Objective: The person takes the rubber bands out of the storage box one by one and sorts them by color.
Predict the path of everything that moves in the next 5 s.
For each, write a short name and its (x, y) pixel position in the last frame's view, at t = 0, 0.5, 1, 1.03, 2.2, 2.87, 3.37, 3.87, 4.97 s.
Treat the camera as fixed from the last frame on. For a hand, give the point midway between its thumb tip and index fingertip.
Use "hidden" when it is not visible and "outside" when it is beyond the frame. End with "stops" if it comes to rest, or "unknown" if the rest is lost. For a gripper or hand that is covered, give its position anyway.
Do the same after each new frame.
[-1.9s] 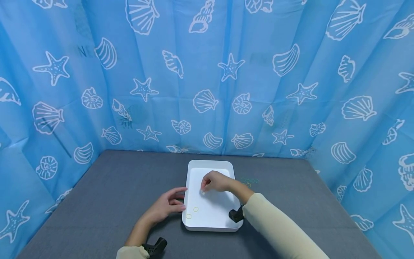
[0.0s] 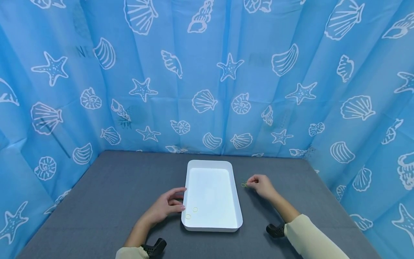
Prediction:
yellow rubber band: (245, 185) (252, 186) stops
right hand: (252, 185) (258, 187) (258, 185) (258, 185) (250, 176) (233, 178) (223, 183) (214, 192) (198, 204)

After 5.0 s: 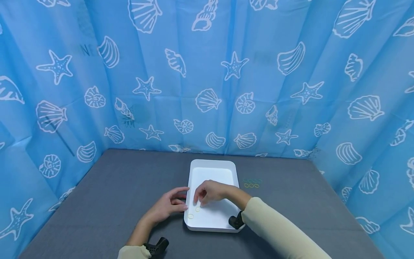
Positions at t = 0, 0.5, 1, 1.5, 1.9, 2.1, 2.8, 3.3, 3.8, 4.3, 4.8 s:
yellow rubber band: (198, 209) (198, 209) (199, 209) (205, 202) (208, 195) (212, 189) (225, 183) (235, 181) (244, 181) (253, 184) (262, 186)
right hand: (201, 204) (201, 208) (203, 207) (209, 201) (212, 192) (215, 188) (229, 181) (239, 179) (248, 180) (259, 184) (267, 186)

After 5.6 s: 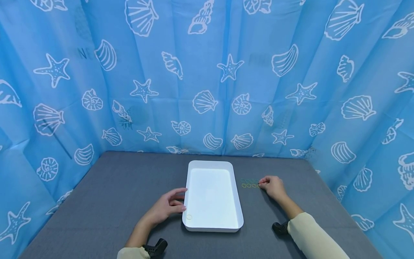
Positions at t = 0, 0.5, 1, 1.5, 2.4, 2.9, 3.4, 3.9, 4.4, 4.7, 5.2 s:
right hand: (263, 185) (263, 178) (257, 176) (246, 177) (215, 191) (203, 203) (197, 212) (197, 217) (200, 215) (200, 212) (198, 208)

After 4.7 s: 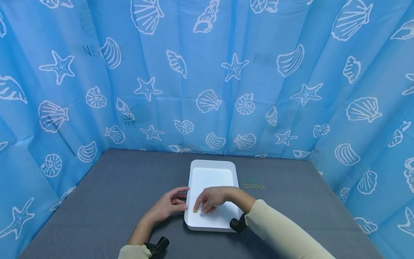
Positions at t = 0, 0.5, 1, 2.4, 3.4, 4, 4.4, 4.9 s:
yellow rubber band: (195, 211) (194, 210) (193, 211) (199, 207) (218, 181) (235, 178) (245, 182) (254, 186)
right hand: (202, 212) (201, 207) (197, 209) (204, 205) (221, 179) (240, 176) (248, 179) (259, 183)

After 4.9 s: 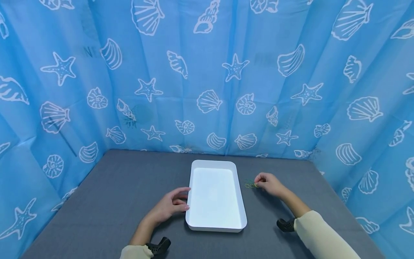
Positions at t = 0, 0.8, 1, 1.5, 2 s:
yellow rubber band: (255, 186) (268, 187) stops
right hand: (260, 183) (273, 187) stops

